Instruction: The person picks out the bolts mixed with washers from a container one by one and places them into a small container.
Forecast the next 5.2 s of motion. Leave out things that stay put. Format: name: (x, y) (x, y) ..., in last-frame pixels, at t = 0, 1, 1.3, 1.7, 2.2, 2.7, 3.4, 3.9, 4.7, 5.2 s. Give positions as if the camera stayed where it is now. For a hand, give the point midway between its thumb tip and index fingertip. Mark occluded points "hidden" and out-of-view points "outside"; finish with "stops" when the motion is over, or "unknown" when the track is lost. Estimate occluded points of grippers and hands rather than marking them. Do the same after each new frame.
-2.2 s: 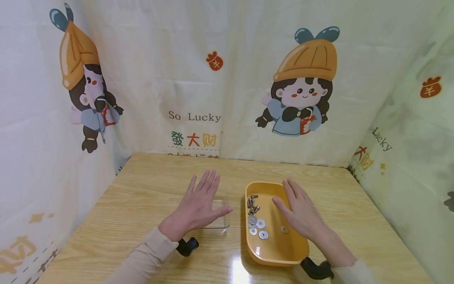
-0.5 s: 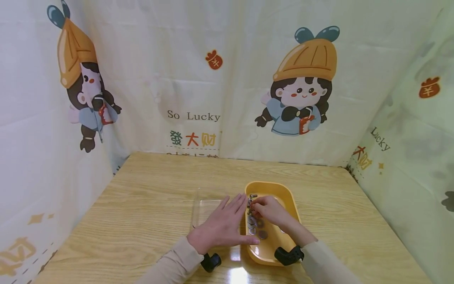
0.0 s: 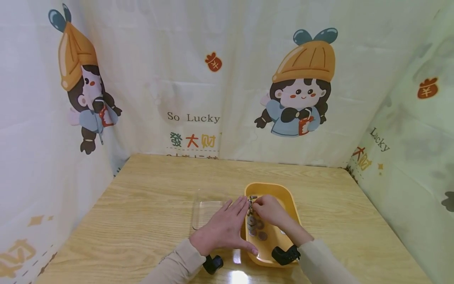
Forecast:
small metal bolt: hidden hidden hidden hidden (251, 208) (250, 207) (253, 204) (248, 197) (226, 200) (216, 203)
right hand: (256, 212) (248, 210) (247, 210) (247, 211) (249, 207) (248, 205) (252, 200) (247, 195) (222, 198) (213, 202)

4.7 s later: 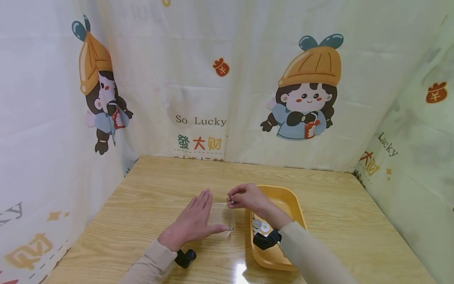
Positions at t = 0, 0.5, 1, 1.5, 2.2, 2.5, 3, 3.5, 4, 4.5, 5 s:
small metal bolt: (231, 200) (221, 203) (219, 205) hidden hidden hidden hidden hidden (208, 211) stops
right hand: (228, 199) (219, 202) (216, 205) (219, 203) (231, 197) (238, 194) (253, 192) (265, 194) (274, 199) (279, 206) (273, 209)

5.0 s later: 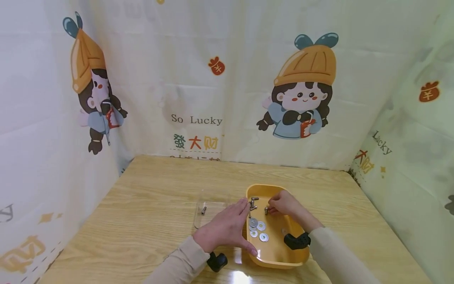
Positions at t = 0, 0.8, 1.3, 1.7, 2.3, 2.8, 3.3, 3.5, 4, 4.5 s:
small metal bolt: (267, 211) (255, 217) (252, 216) (251, 214) hidden hidden (253, 211) (254, 209) (254, 208) (254, 204)
right hand: (269, 207) (258, 212) (253, 214) (251, 214) (248, 213) (249, 213) (255, 210) (255, 209) (256, 205) (257, 201)

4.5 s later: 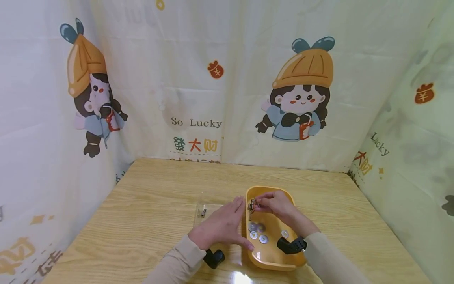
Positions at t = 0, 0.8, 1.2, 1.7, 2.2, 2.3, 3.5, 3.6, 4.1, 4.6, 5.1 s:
small metal bolt: (253, 205) (245, 200) (236, 200) (226, 204) (219, 207) (218, 206) (210, 207) stops
left hand: (249, 226) (230, 210) (220, 209) (214, 214) unknown
right hand: (256, 202) (244, 196) (236, 198) (224, 201) (216, 206) (216, 206) (218, 205) (219, 204) (229, 200) (239, 197) (250, 196)

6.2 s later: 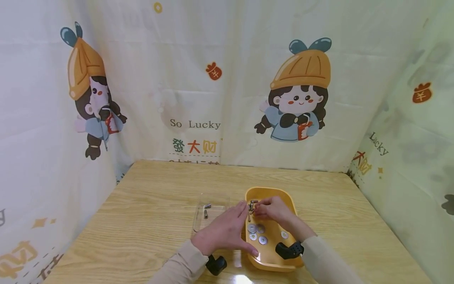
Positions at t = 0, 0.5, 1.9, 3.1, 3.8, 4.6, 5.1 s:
right hand: (256, 211) (255, 214) (250, 215) (247, 214) (247, 213) (254, 211) (254, 208)

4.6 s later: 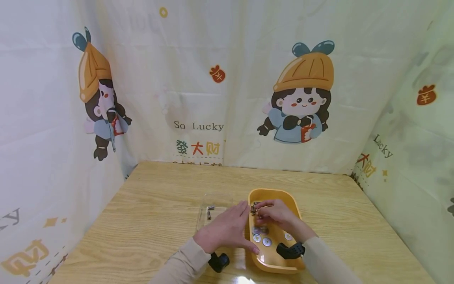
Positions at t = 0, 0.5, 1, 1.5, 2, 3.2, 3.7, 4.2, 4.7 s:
small metal bolt: (256, 211) (256, 210) (255, 209) (252, 207) (243, 207) (224, 211) (217, 213) (212, 216) (210, 220)
right hand: (257, 213) (257, 209) (256, 205) (249, 202) (240, 202) (221, 206) (214, 210) stops

